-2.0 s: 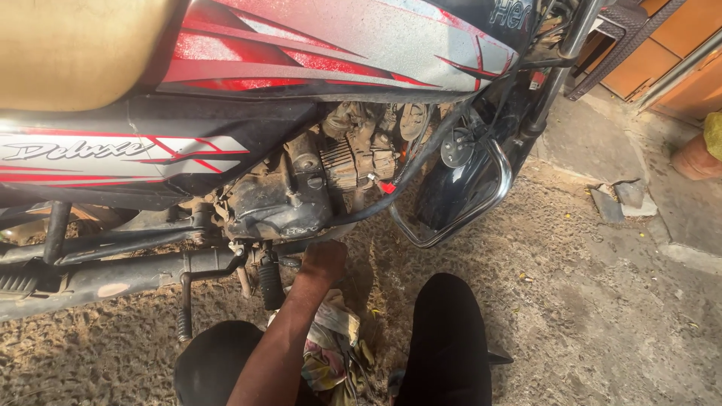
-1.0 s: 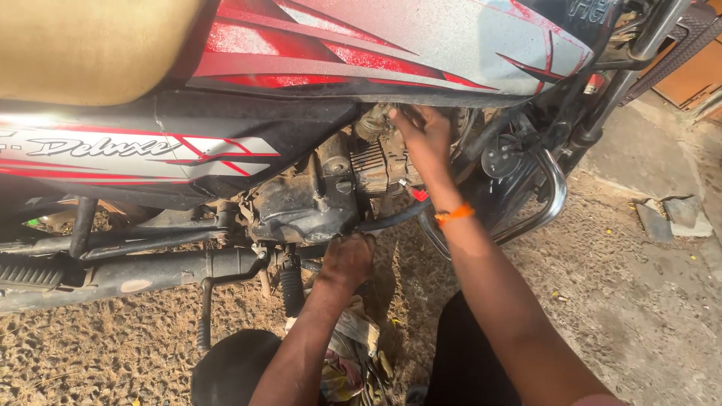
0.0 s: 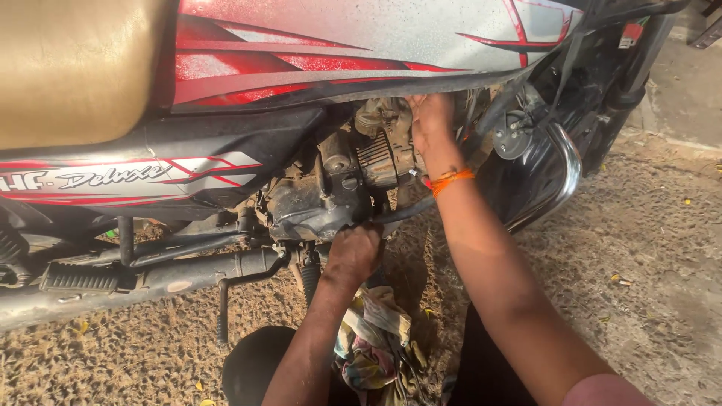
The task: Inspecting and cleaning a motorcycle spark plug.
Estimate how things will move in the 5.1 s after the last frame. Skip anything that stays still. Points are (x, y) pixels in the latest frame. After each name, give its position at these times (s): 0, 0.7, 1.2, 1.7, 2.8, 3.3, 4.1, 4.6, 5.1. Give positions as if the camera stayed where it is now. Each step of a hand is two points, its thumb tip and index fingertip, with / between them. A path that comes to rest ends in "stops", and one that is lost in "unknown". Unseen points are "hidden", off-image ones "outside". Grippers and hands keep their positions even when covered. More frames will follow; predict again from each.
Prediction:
multicolored patterned rag: (372, 336) (372, 336) (372, 336) (372, 336) (359, 291) (375, 294) (349, 273) (405, 264) (428, 269)
left hand: (374, 246)/(371, 236) (374, 226)/(366, 221) (359, 218)/(353, 210) (352, 215)/(339, 212) (337, 260)/(353, 280) (344, 271)/(352, 266) (381, 294)/(373, 282) (452, 326)/(427, 298) (402, 284)/(388, 273)
right hand: (429, 82)/(420, 79) (357, 140)/(358, 133) (354, 122)/(376, 121) unknown

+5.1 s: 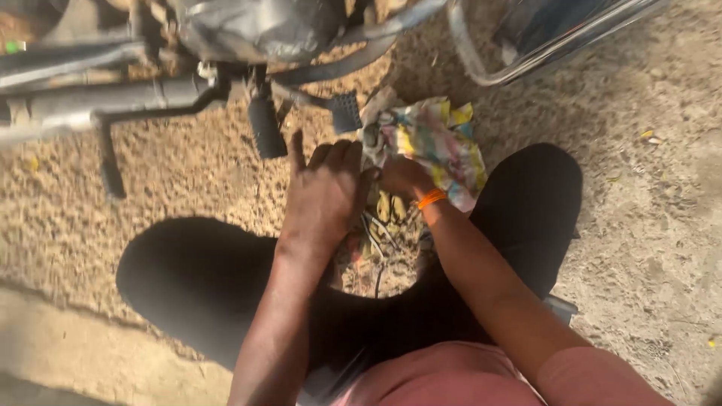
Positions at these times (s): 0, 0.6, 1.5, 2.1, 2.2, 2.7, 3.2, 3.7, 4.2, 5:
olive green cloth: (389, 209) (408, 189) hidden hidden hidden hidden hidden (421, 176) stops
low stool with black legs: (561, 302) (561, 302) (561, 302) (570, 260) (597, 255) (609, 265) stops
metal spark plug socket tube: hidden hidden hidden (551, 248) (551, 248) (550, 234) (550, 216) (551, 24) (430, 143) outside
left hand: (373, 166)/(357, 148) (356, 168)/(339, 163) (348, 199)/(331, 165) (362, 194)/(343, 165) (359, 193)/(342, 163) (355, 190)/(342, 161) (365, 190)/(356, 175) (461, 0)/outside outside (382, 147)/(363, 134)
right hand: (374, 188)/(388, 179) (422, 173)/(421, 164) (547, 263)/(543, 249) (571, 303)/(572, 312) (601, 286)/(600, 294) (515, 250)/(513, 240) (537, 219)/(556, 221) (544, 34)/(582, 18) (409, 138)/(414, 128) outside

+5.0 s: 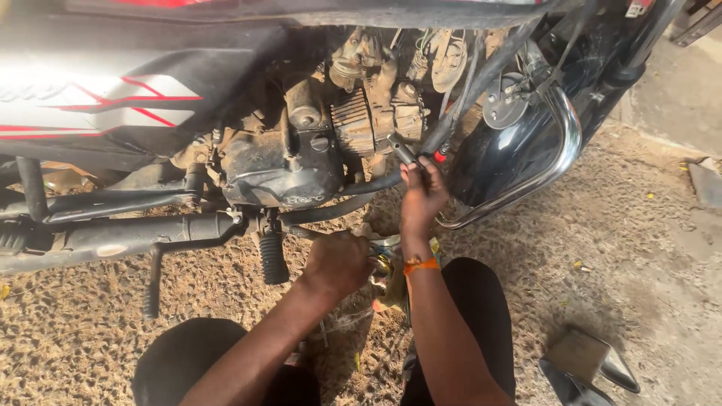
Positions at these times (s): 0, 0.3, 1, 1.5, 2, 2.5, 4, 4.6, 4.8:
olive green cloth: (395, 288) (395, 288) (386, 268) (394, 282) stops
metal spark plug socket tube: (403, 151) (406, 147) hidden hidden (387, 138) (387, 138) (394, 139) (396, 143) (396, 144)
long metal wrench with socket end: hidden hidden hidden hidden (389, 251) (378, 130) (404, 118) (402, 103) (405, 103)
left hand: (371, 264)/(355, 254) (341, 282)/(341, 271) (319, 270)/(320, 266) (328, 274)/(323, 265) (392, 254)/(367, 235) (396, 147)/(393, 145) (414, 86)/(407, 96) (424, 69)/(411, 88) (428, 73)/(405, 89)
right hand: (416, 164)/(424, 154) (413, 149)/(413, 148) (370, 292)/(383, 271) (403, 266)/(405, 266) (409, 260)/(400, 258) (410, 164)/(395, 168) (400, 161)/(395, 161) (394, 163)/(391, 159) (394, 164)/(391, 160)

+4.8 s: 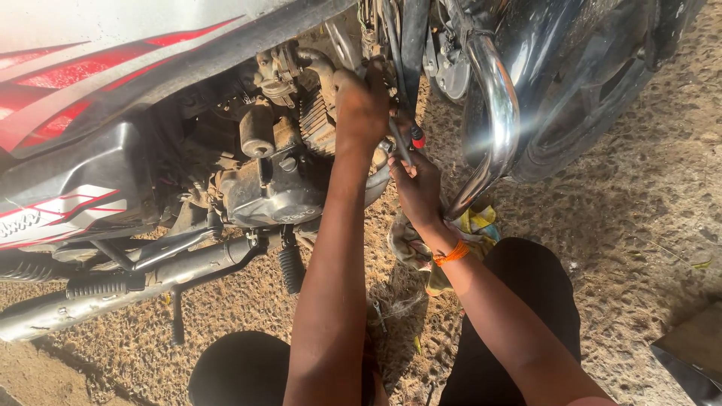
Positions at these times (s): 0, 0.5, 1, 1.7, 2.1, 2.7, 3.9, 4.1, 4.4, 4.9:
metal spark plug socket tube: (395, 136) (399, 139) (397, 133) (395, 126) (395, 126) (395, 126) (390, 136) (402, 137) (393, 133) (417, 133)
long metal wrench with socket end: (376, 96) (368, 138) (368, 148) (398, 180) (412, 194) (362, 270) (367, 197) (384, 192) (381, 191) hidden
left hand: (377, 61)/(364, 84) (370, 104)/(368, 111) (373, 117)/(372, 123) (379, 127)/(387, 114) (364, 185)/(385, 175) (339, 243)/(351, 233) (380, 191)/(394, 193) (382, 144)/(396, 149) (382, 143)/(395, 142) (391, 138)/(401, 146)
right hand: (391, 161)/(389, 157) (387, 167)/(385, 155) (399, 147)/(401, 136) (280, 180)/(301, 192) (290, 243)/(314, 236) (366, 221)/(377, 182) (376, 173)/(388, 156) (387, 169)/(389, 149) (375, 171)/(379, 152) (399, 148)/(401, 155)

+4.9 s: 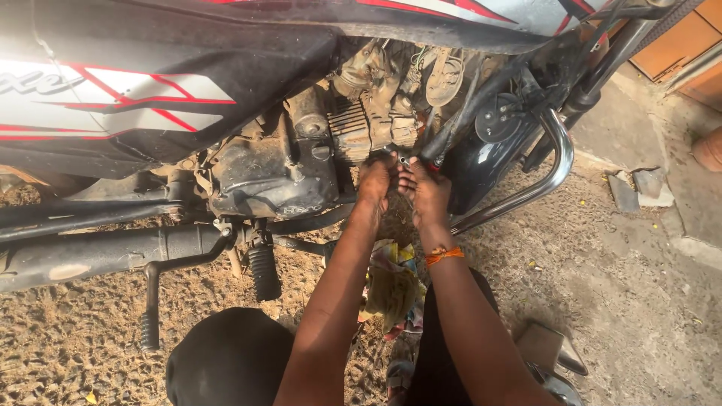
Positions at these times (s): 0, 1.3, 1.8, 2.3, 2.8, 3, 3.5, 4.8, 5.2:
metal spark plug socket tube: (398, 156) (390, 156) (388, 154) (391, 158) (386, 153) stops
right hand: (413, 159)/(404, 166) (411, 162)/(409, 162) (406, 171)/(406, 161) (407, 170)/(409, 160) (405, 170)/(413, 161) (403, 167)/(409, 154) (400, 173)/(408, 152) (400, 173)/(406, 156) (400, 178)/(411, 158)

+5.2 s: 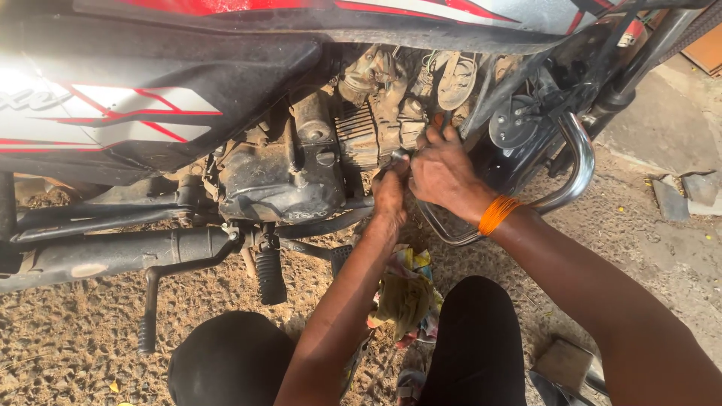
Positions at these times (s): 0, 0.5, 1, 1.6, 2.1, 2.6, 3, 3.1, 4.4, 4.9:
metal spark plug socket tube: (402, 157) (401, 156) (405, 157) (401, 157) (405, 156) (400, 159) (403, 225) (403, 228) hidden hidden
spark plug: hidden hidden hidden hidden hidden hidden (403, 203) (401, 207) hidden (341, 258)
left hand: (406, 159)/(410, 157) (404, 164)/(410, 165) (408, 161)/(407, 164) (407, 163)/(407, 158) (405, 160)/(408, 157) (400, 164)/(406, 161) (394, 185)/(407, 185) (389, 191)/(405, 189) (389, 270)/(389, 271) (359, 261)/(355, 248)
right hand: (417, 186)/(428, 165) (421, 179)/(426, 162) (416, 178)/(426, 160) (421, 175)/(422, 160) (420, 180)/(426, 168) (418, 179)/(422, 163) (398, 241)/(414, 228) (396, 244)/(410, 237) (375, 274)/(377, 264) (375, 261)/(380, 256)

